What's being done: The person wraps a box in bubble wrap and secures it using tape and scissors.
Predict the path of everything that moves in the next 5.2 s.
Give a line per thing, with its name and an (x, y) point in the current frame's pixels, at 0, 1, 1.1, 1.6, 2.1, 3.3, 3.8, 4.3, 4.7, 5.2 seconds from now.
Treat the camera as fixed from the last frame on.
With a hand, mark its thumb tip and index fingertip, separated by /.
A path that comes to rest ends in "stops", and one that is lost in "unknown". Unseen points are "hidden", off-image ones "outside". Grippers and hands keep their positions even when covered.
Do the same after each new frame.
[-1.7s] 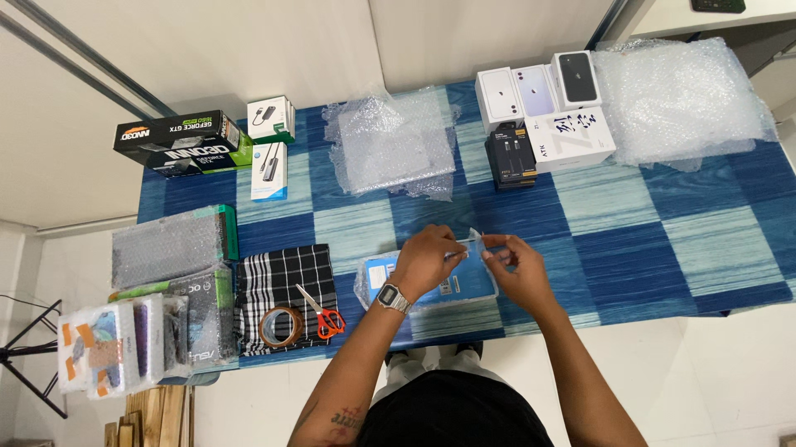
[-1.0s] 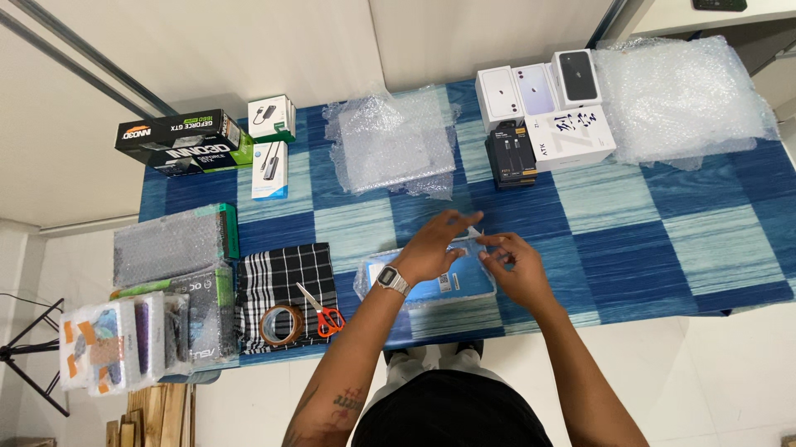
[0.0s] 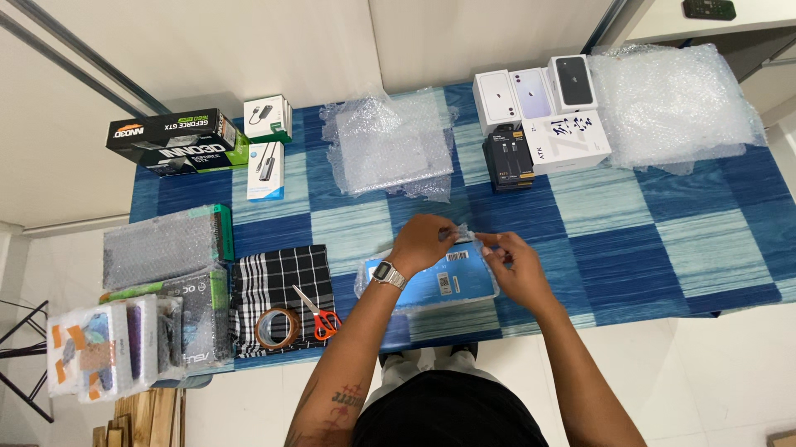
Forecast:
short strip of brown tape: hidden hidden hidden hidden hidden (489, 240) (487, 239) (488, 240) (493, 246) (478, 253)
left hand: (457, 233)/(457, 229) (465, 250)/(465, 248) (460, 251)/(464, 249) (460, 250)/(470, 234) (461, 251)/(462, 247) (459, 250)/(469, 252) stops
right hand: (485, 247)/(483, 244) (484, 252)/(478, 244) (485, 252)/(476, 244) (484, 251)/(479, 243) (474, 262)/(487, 235) (488, 254)/(485, 250) (480, 259)/(476, 247) (478, 259)/(491, 242) (494, 250)/(497, 229) (480, 263)/(476, 239)

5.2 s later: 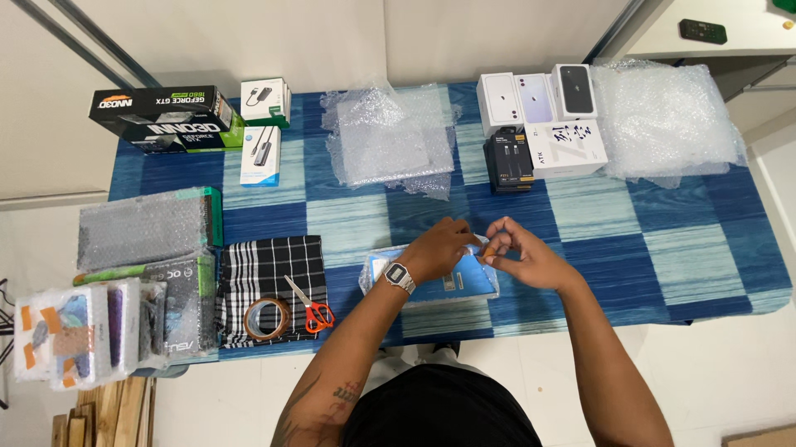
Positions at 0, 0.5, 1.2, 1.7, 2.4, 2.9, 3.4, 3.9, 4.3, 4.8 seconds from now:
left hand: (466, 248)/(475, 248) (464, 249)/(465, 248) (470, 259)/(471, 259) (465, 260)/(461, 262) (468, 256)/(466, 260) (469, 258)/(465, 263) (470, 255)/(465, 260) (473, 255)/(463, 262) (473, 252)/(461, 261) (473, 254)/(458, 250)
right hand: (486, 262)/(483, 238) (495, 246)/(488, 234) (490, 243)/(487, 231) (495, 237)/(493, 220) (484, 247)/(497, 237) (499, 238)/(489, 248) (485, 244)/(488, 249) stops

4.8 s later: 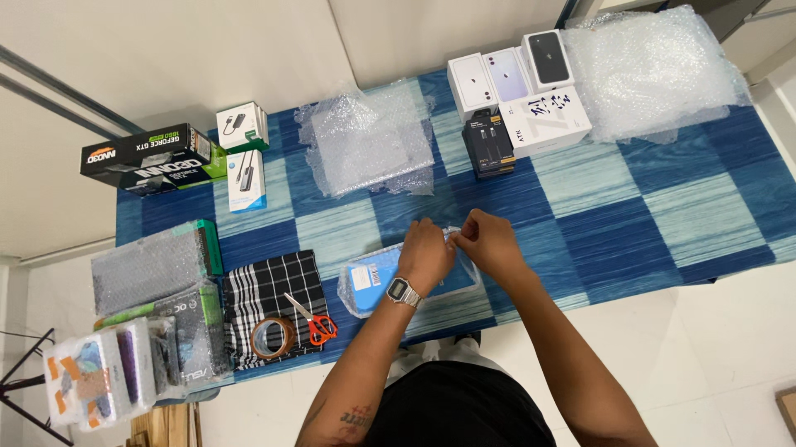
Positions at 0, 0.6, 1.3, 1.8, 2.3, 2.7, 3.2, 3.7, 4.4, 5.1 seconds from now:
roll of brown packing tape: (272, 338) (272, 338) (272, 338) (272, 338) (279, 331) (262, 323) (263, 339) (312, 330) (320, 321) (302, 332)
left hand: (450, 248)/(436, 246) (447, 250)/(437, 259) (438, 264)/(417, 266) (298, 279)/(297, 307) (301, 336)/(248, 330) (277, 336)/(221, 319) (278, 381)/(211, 320) (328, 364)/(283, 312) (329, 366)/(291, 306) (317, 378)/(276, 309)
right hand: (454, 235)/(465, 238) (454, 239)/(463, 240) (455, 238)/(463, 239) (448, 255)/(466, 246) (373, 259)/(380, 252) (312, 313)/(316, 305) (301, 343)/(307, 333) (322, 320)/(321, 312) (336, 318)/(339, 312) (298, 326)/(310, 330)

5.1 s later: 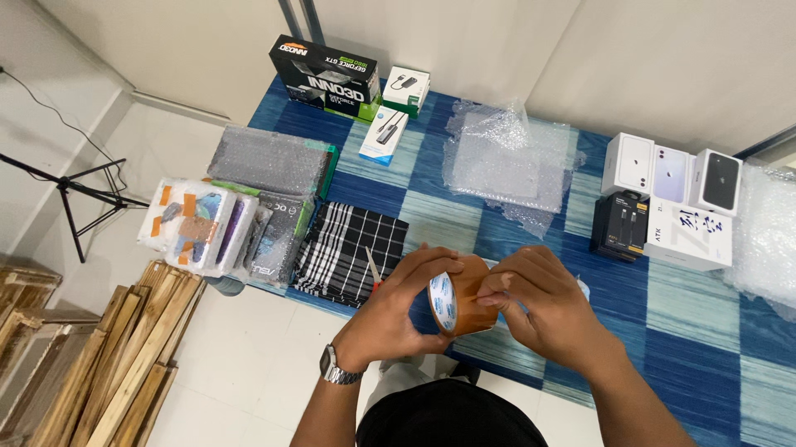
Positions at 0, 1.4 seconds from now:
roll of brown packing tape: (463, 297) (443, 300)
left hand: (447, 344)/(461, 265) (436, 337)/(440, 254)
right hand: (488, 292)/(488, 301) (466, 283)/(476, 291)

